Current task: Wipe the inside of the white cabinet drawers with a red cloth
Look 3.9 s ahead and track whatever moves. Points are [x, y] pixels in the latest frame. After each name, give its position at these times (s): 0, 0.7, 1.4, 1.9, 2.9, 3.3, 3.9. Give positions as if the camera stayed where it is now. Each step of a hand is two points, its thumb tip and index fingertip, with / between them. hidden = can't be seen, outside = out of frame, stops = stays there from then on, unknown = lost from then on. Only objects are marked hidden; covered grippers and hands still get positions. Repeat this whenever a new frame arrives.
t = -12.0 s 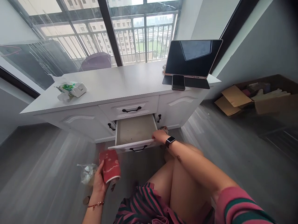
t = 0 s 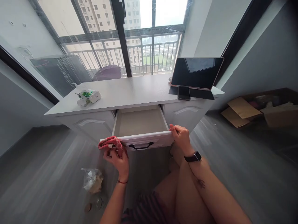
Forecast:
red cloth: [110, 144] [155, 138] [159, 146] [121, 149] [146, 141] [110, 142] [119, 150]
left hand: [122, 148]/[118, 148] [156, 146]/[162, 141] [158, 151]/[169, 147] [122, 156]/[133, 153] [148, 147]/[158, 143] [112, 150]/[124, 145] [122, 155]/[128, 146]
right hand: [171, 125]/[170, 133] [179, 124]/[172, 131] [179, 122]/[171, 130] [179, 123]/[172, 131] [176, 119]/[171, 129] [176, 119]/[170, 127] [143, 143]/[142, 140]

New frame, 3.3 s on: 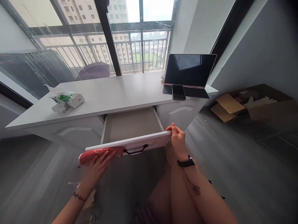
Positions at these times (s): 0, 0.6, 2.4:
red cloth: [99, 155] [111, 161] hidden
white drawer with black handle: [130, 132] [132, 130] [130, 120]
left hand: [101, 164]/[116, 156] [115, 167]/[121, 156] unknown
right hand: [174, 124]/[167, 132] [138, 152]/[137, 149] unknown

